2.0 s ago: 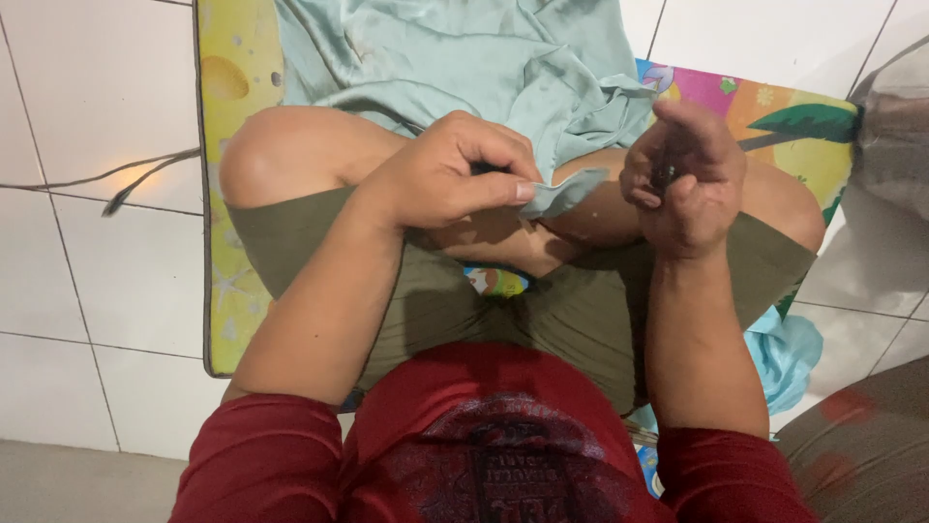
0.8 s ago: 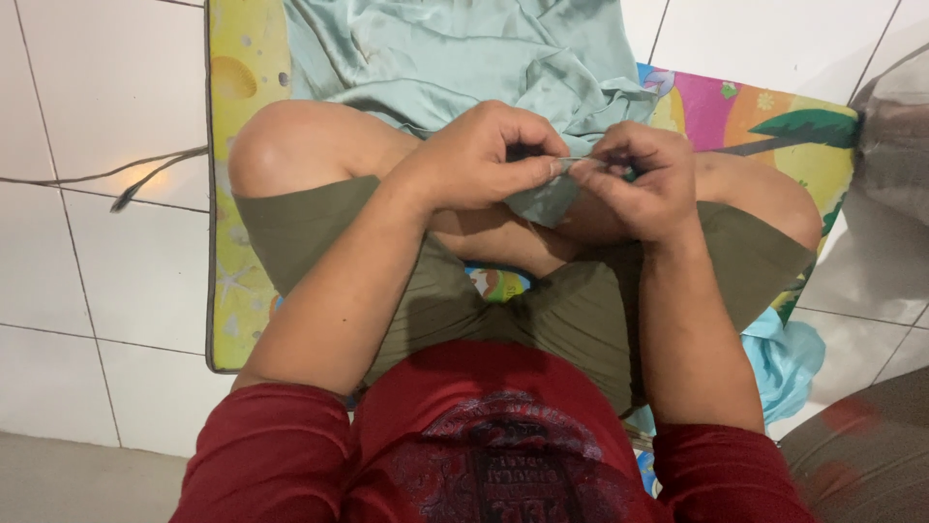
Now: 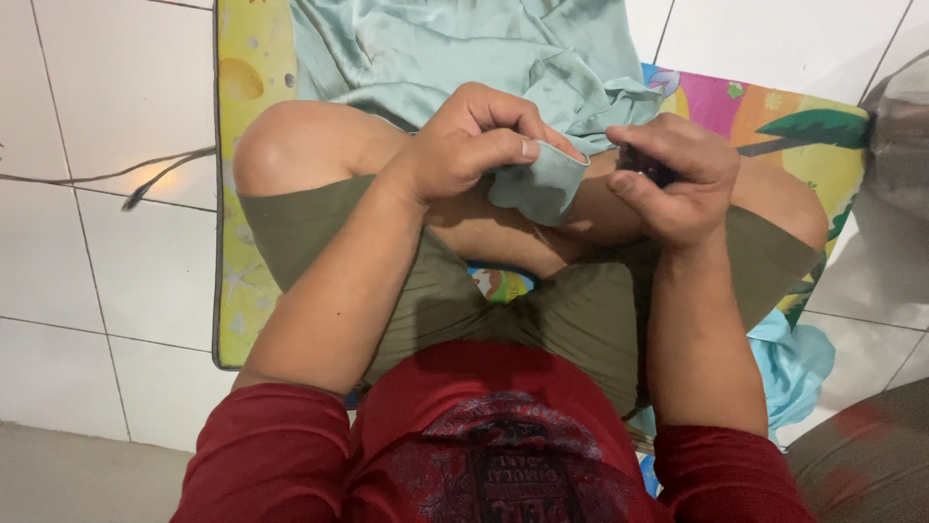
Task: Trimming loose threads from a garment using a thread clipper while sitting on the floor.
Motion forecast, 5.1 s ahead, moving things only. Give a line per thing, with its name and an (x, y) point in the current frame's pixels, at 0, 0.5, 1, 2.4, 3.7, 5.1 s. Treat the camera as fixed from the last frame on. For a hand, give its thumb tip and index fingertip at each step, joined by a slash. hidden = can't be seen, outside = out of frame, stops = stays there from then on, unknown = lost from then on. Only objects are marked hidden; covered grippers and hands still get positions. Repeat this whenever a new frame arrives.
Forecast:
black thread clipper: (643, 164) (610, 166) (605, 165) (609, 167) (637, 174) (584, 168)
left hand: (530, 154)/(526, 169) (531, 145)/(559, 140) (535, 152)/(562, 146) (534, 161)/(560, 152) (536, 162)/(558, 161) (539, 162)/(559, 163)
right hand: (607, 182)/(616, 132) (577, 170)/(604, 134) (578, 165)/(599, 133) (582, 167)/(601, 136) (576, 180)/(611, 127) (568, 174)/(576, 147)

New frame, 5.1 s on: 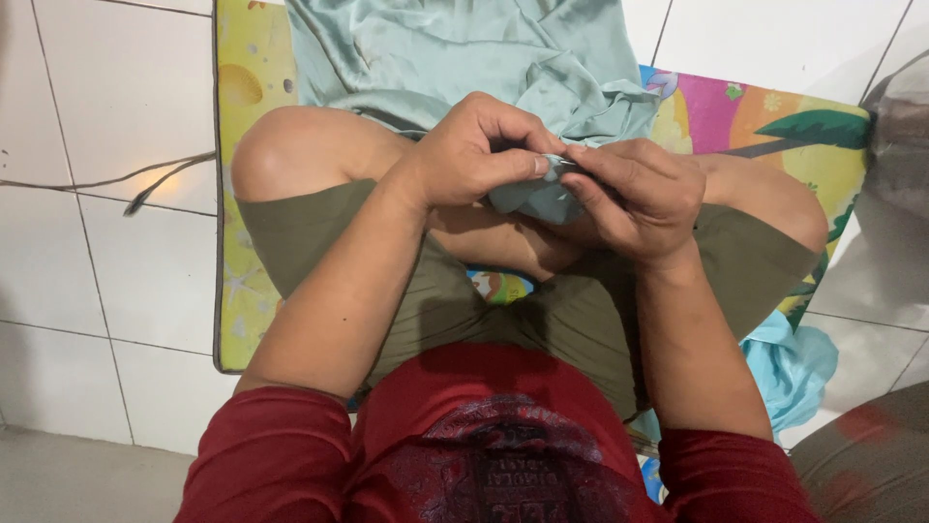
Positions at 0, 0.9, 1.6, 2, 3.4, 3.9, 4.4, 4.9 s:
mint green satin garment: (491, 61) (492, 61) (491, 59) (488, 61) (486, 54) (490, 39) stops
black thread clipper: (584, 171) (657, 165) (635, 165) (592, 162) (656, 156) (633, 162) (636, 150) (635, 147)
left hand: (539, 166)/(559, 167) (537, 156)/(542, 162) (543, 144)/(557, 144) (550, 153)/(565, 150) (520, 137)/(517, 136) (524, 119)/(537, 112) (560, 152)/(559, 138) (567, 155)/(575, 151)
right hand: (568, 178)/(575, 151) (610, 167)/(620, 159) (601, 172)/(602, 131) (573, 164)/(578, 139) (648, 162)/(643, 117) (592, 179)/(604, 121) (602, 159)/(608, 158) (604, 157)/(603, 135)

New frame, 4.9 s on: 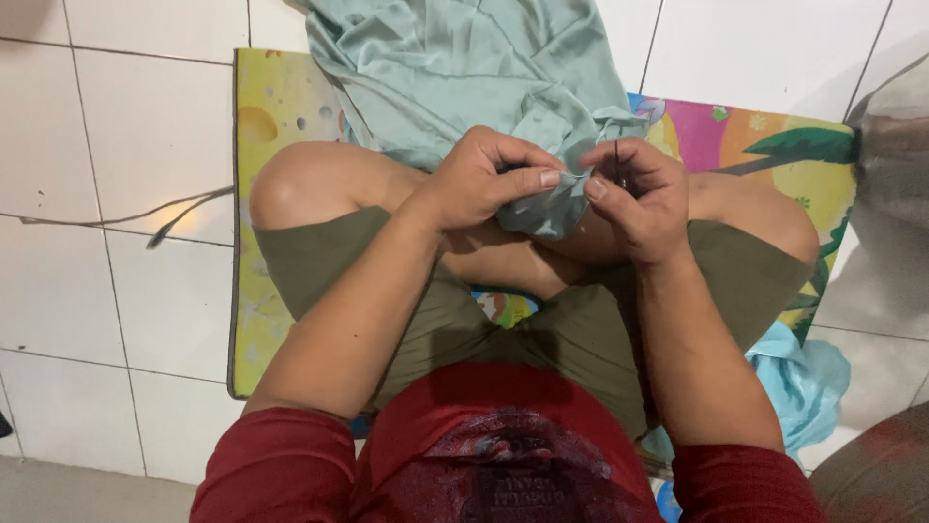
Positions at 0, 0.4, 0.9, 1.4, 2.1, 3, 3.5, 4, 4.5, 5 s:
black thread clipper: (621, 171) (620, 194) (600, 191) (595, 190) (606, 194) (648, 193) (686, 190) (665, 188) (668, 182) (619, 195)
left hand: (555, 181)/(564, 177) (549, 175)/(562, 164) (552, 183)/(563, 171) (552, 186)/(562, 177) (552, 185)/(562, 176) (544, 195)/(552, 188) (533, 179)/(536, 184) (526, 168)/(526, 178) (519, 168)/(527, 171) (520, 157)/(528, 161)
right hand: (592, 182)/(591, 161) (588, 191)/(597, 170) (580, 191)/(585, 175) (580, 185)/(579, 172) (584, 192)/(591, 171) (598, 192)/(609, 189) (639, 194)/(656, 194) (611, 198)/(625, 191) (615, 182)/(629, 178) (583, 193)/(600, 168)

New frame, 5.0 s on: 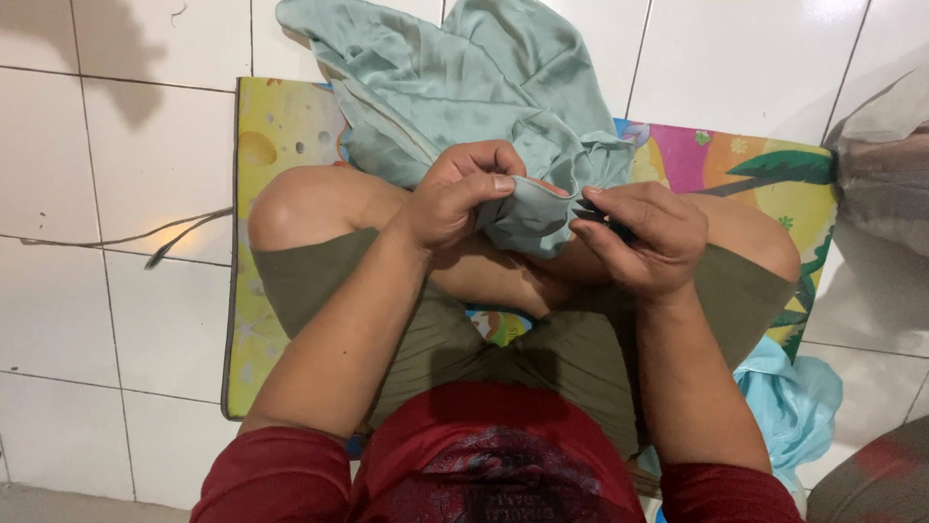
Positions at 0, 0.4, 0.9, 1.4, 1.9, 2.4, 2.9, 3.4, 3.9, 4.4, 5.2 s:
black thread clipper: (605, 219) (592, 214) (596, 217) (599, 218) (595, 217) (593, 215) (592, 215) (601, 218) (606, 226) (660, 212) (634, 194)
left hand: (509, 184)/(517, 187) (513, 182)/(519, 185) (515, 184)/(521, 187) (517, 184)/(521, 186) (517, 186)/(522, 189) (515, 184)/(521, 186) (517, 187)/(520, 191) (529, 202)/(535, 202) (542, 221)/(547, 216) (517, 211)/(512, 216) (514, 198)/(512, 207)
right hand: (571, 218)/(586, 194) (576, 206)/(582, 192) (572, 210)/(582, 195) (575, 210)/(584, 195) (574, 206)/(582, 198) (574, 209)/(583, 199) (572, 207)/(580, 197) (557, 212)/(571, 196) (564, 219)/(568, 211) (614, 196)/(623, 193) (593, 192)/(603, 152)

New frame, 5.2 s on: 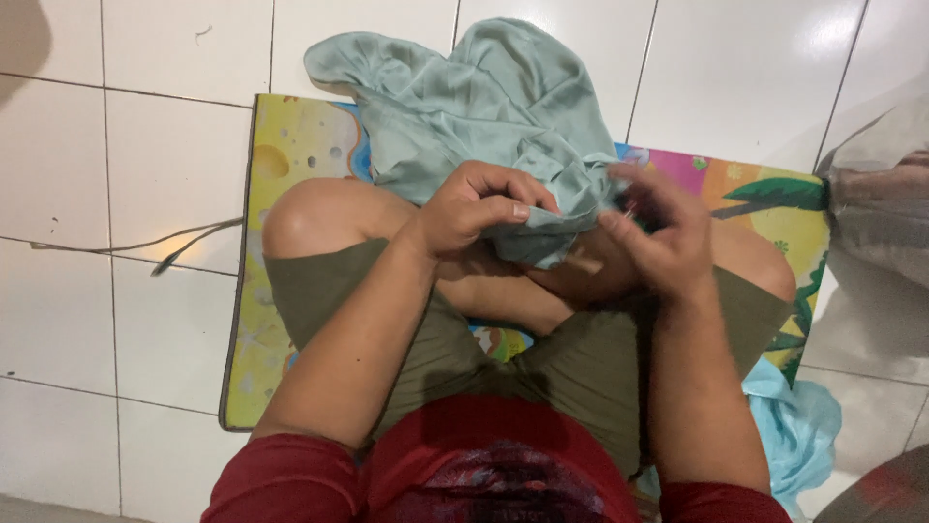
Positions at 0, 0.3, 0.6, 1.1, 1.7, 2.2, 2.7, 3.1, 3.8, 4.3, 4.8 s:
black thread clipper: (639, 215) (583, 229) (600, 231) (633, 219) (590, 230) (582, 228) (628, 220) (639, 204) (590, 225) (592, 221) (650, 214)
left hand: (526, 215)/(523, 223) (539, 215)/(538, 222) (552, 223)/(555, 223) (532, 212)/(533, 214) (540, 217)/(546, 220) (549, 227)/(558, 222) (544, 223)/(544, 218) (528, 202)/(530, 209) (545, 205)/(561, 208) (549, 203)/(567, 207) (547, 213)/(548, 211)
right hand: (600, 212)/(610, 175) (559, 229)/(563, 214) (558, 241)/(570, 195) (591, 212)/(605, 219) (564, 229)/(568, 210) (555, 226)/(560, 206) (587, 217)/(601, 220) (611, 203)/(625, 163) (565, 219)/(569, 202) (560, 217)/(573, 191) (609, 194)/(622, 210)

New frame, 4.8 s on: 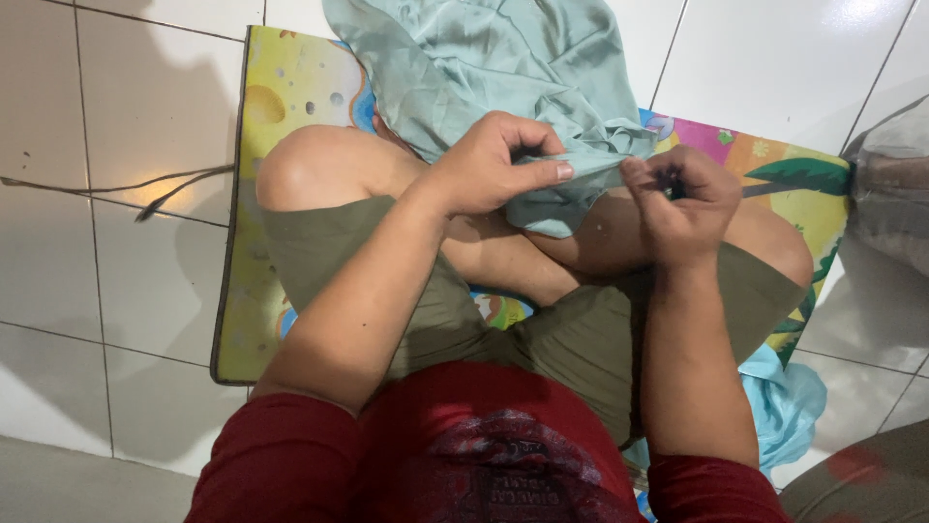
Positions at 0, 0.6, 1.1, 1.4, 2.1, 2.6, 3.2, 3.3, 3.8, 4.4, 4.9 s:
black thread clipper: (671, 185) (686, 181) (613, 185) (607, 191) (638, 188) (614, 182) (614, 186) (610, 185) (610, 185) (608, 186) (624, 179)
left hand: (565, 177)/(566, 175) (545, 147)/(551, 137) (573, 186)/(573, 176) (565, 189)/(573, 179) (577, 184)/(578, 177) (571, 172)/(578, 161) (573, 172)/(585, 161) (573, 172)/(586, 161) (569, 178)/(581, 171) stops
right hand: (628, 160)/(640, 179) (646, 163)/(657, 177) (580, 181)/(600, 153) (578, 182)/(587, 162) (592, 185)/(616, 191) (581, 177)/(592, 157) (581, 187)/(588, 160) (579, 186)/(585, 166) (578, 185)/(587, 166) (582, 182)/(582, 175) (586, 191)/(600, 162)

